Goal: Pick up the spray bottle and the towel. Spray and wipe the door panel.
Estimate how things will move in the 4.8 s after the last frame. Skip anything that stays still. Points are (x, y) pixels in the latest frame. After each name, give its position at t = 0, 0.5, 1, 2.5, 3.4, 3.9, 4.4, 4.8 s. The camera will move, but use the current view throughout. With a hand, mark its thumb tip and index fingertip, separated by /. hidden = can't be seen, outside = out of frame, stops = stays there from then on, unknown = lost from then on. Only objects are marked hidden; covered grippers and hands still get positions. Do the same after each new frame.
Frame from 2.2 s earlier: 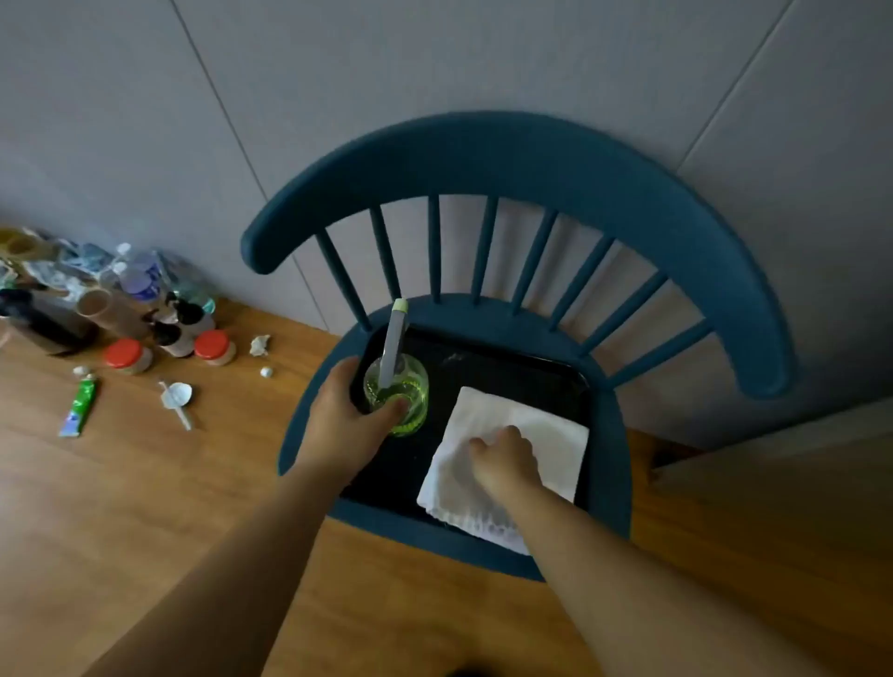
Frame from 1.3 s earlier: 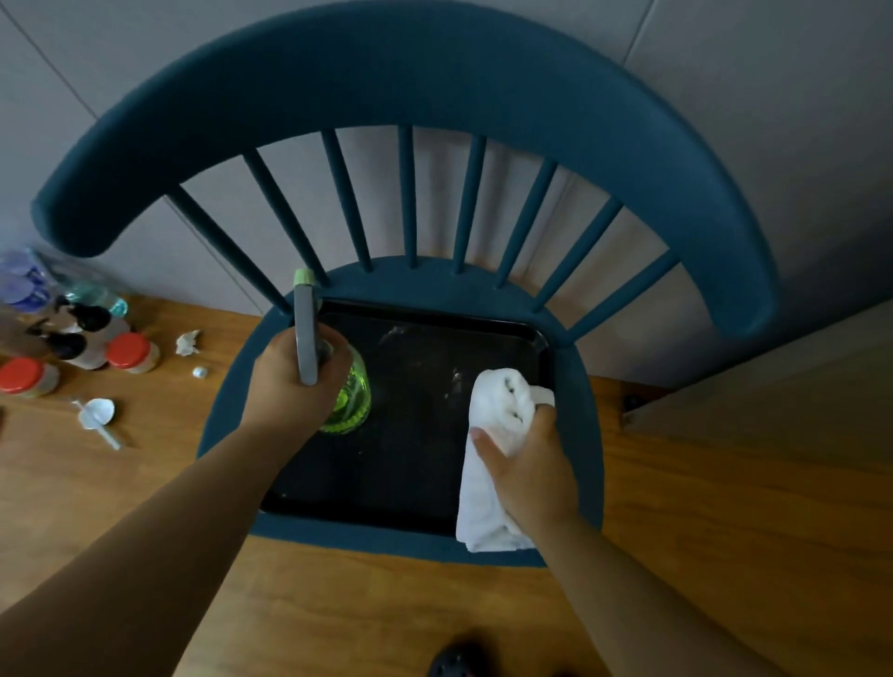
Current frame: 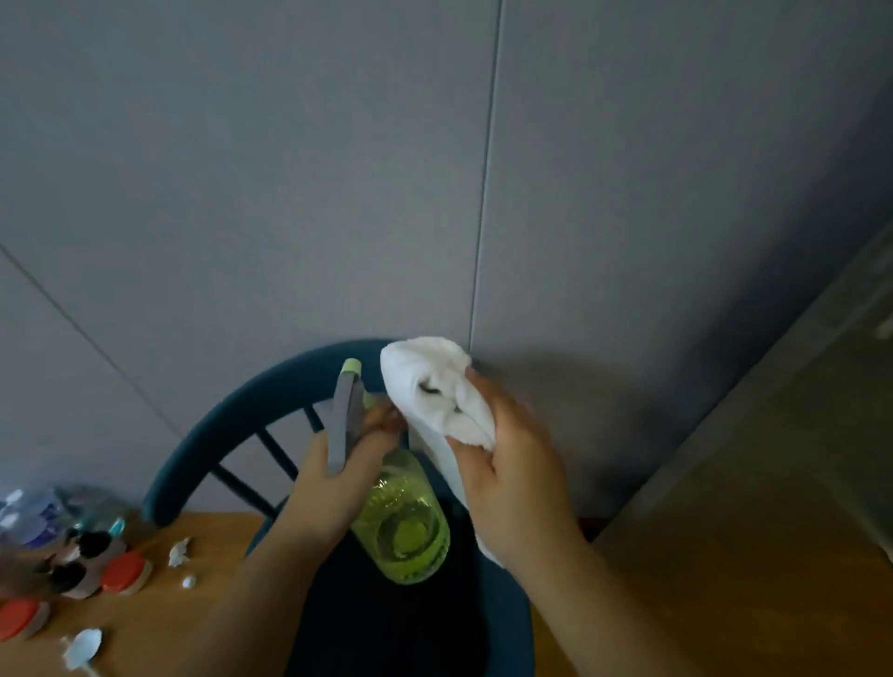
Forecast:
green spray bottle: (391, 500) (722, 477) hidden hidden hidden hidden hidden hidden
white towel: (444, 419) (883, 386) hidden hidden hidden hidden hidden hidden

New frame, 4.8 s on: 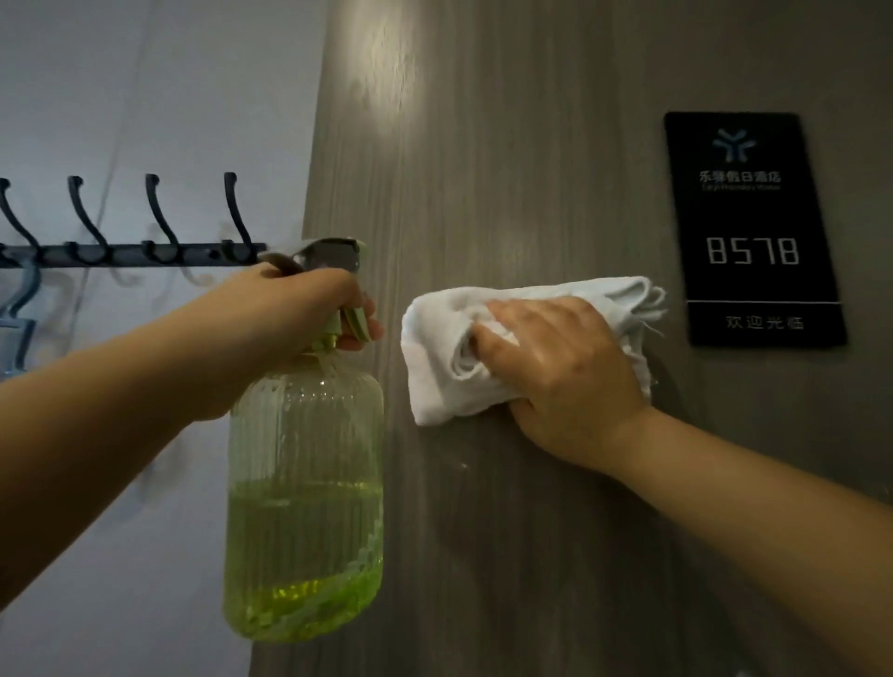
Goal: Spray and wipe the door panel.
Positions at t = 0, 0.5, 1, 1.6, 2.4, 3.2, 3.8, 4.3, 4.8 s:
green spray bottle: (307, 454) (298, 469) (340, 512) (377, 519) (346, 510) outside outside outside outside
white towel: (519, 342) (516, 267) (581, 324) (598, 411) (537, 318) (673, 371) (546, 376) (487, 562) (514, 362)
left hand: (367, 304)/(371, 312) (356, 321)/(364, 326) (397, 353)/(411, 357) (420, 377)/(441, 381) (413, 387)/(403, 373) (432, 544)/(451, 533) (347, 545)/(370, 546) (312, 651)/(342, 643) (314, 661)/(319, 609)
right hand: (499, 361)/(477, 317) (491, 295)/(476, 254) (568, 334)/(546, 297) (568, 437)/(550, 387) (505, 348)/(495, 308) (669, 341)/(666, 301) (508, 388)/(513, 329) (432, 593)/(431, 527) (492, 368)/(497, 335)

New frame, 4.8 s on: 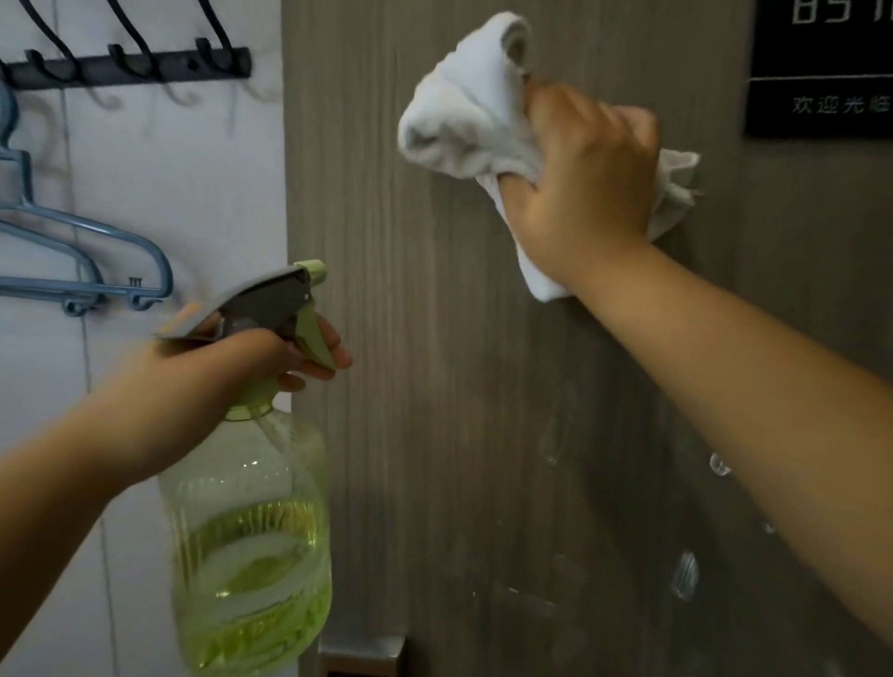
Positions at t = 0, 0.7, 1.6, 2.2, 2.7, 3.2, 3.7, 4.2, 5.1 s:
green spray bottle: (248, 489) (303, 513) (556, 562) (473, 479) (452, 554) (473, 546) (410, 557) (417, 534) outside
white towel: (530, 156) (516, 399) (890, 257) (660, 338) (683, 338) (634, 325) (698, 290) (611, 320) (721, 392)
left hand: (336, 408)/(335, 367) (344, 428)/(369, 393) (616, 438)/(624, 425) (479, 393)/(539, 371) (474, 431)/(489, 395) (481, 444)/(513, 410) (446, 440)/(455, 406) (426, 437)/(461, 410) (478, 593)/(500, 618)
right hand: (505, 161)/(513, 125) (510, 412)/(495, 365) (879, 232)/outside (606, 368)/(628, 309) (656, 345)/(669, 285) (624, 337)/(608, 281) (680, 297)/(697, 238) (593, 334)/(587, 277) (713, 370)/(724, 338)

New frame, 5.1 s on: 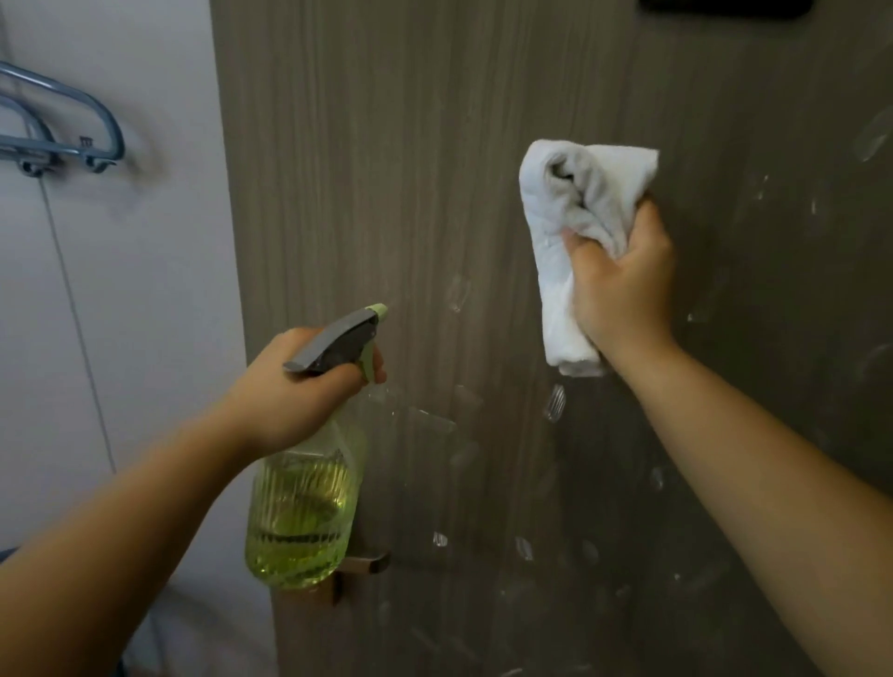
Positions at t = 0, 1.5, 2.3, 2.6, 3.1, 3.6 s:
green spray bottle: (310, 468) (253, 448) (221, 459) (205, 457) (182, 473) (175, 531)
white towel: (579, 244) (448, 273) (400, 353) (391, 249) (348, 333) (400, 373)
left hand: (364, 371)/(378, 387) (265, 388)/(288, 343) (262, 375)/(286, 364) (240, 368)/(273, 358) (215, 392)/(248, 372) (215, 433)/(250, 405)
right hand: (572, 224)/(588, 199) (437, 276)/(435, 224) (380, 352)/(357, 323) (376, 257)/(371, 209) (320, 351)/(298, 315) (388, 405)/(354, 373)

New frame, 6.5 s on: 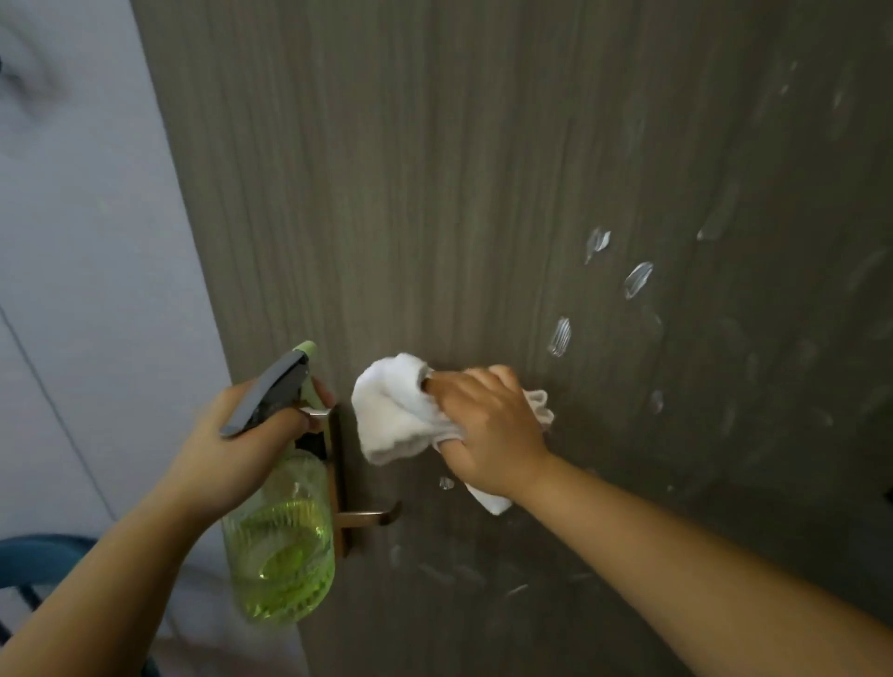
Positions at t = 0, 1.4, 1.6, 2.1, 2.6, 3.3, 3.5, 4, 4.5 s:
green spray bottle: (279, 500) (559, 317) (570, 287) (506, 264) (482, 317) (462, 339) (520, 361) (653, 328) (768, 291)
white towel: (440, 419) (842, 76) outside (656, 180) (684, 72) (612, 251) (645, 247) outside outside
left hand: (305, 421)/(308, 409) (600, 208)/(613, 208) (586, 180)/(648, 151) (531, 168)/(541, 151) (479, 225)/(544, 152) (471, 256)/(477, 226) (516, 257)/(562, 226) (674, 215)/(730, 208) (795, 181)/(859, 157)
right hand: (439, 422)/(421, 384) (848, 39)/(863, 42) outside (616, 199)/(626, 134) (668, 85)/(679, 0) (586, 262)/(572, 218) (632, 251)/(611, 195) outside outside

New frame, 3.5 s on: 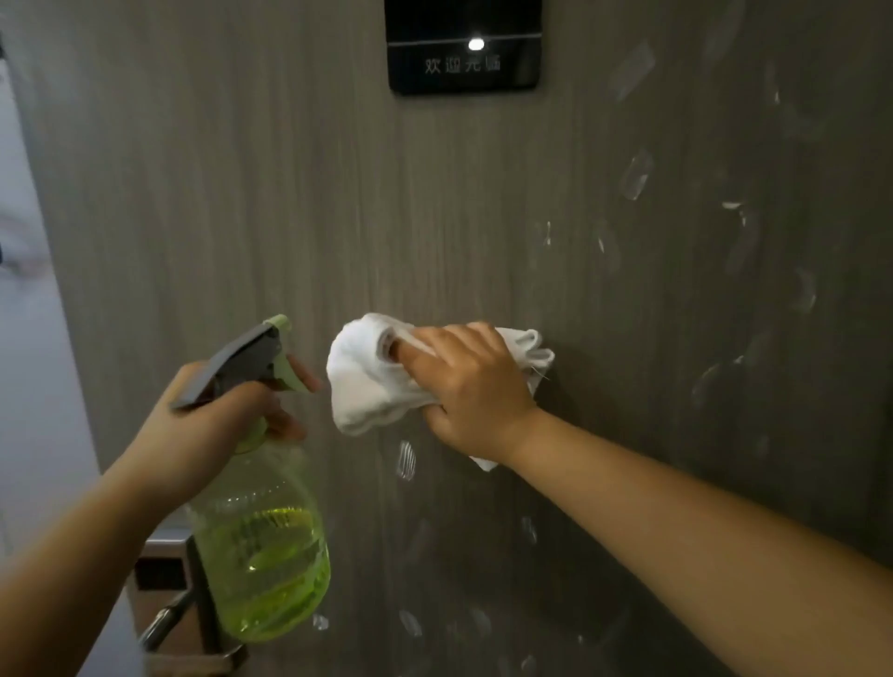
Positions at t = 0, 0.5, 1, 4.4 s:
green spray bottle: (255, 496) (389, 461) (461, 427) (435, 337)
white towel: (433, 377) (661, 247) (675, 176) (680, 242)
left hand: (272, 397)/(308, 370) (418, 354)/(458, 348) (485, 328)/(534, 306) (504, 293)/(500, 298)
right hand: (420, 381)/(393, 335) (667, 230)/(670, 211) (681, 156)/(688, 129) (683, 216)/(688, 217)

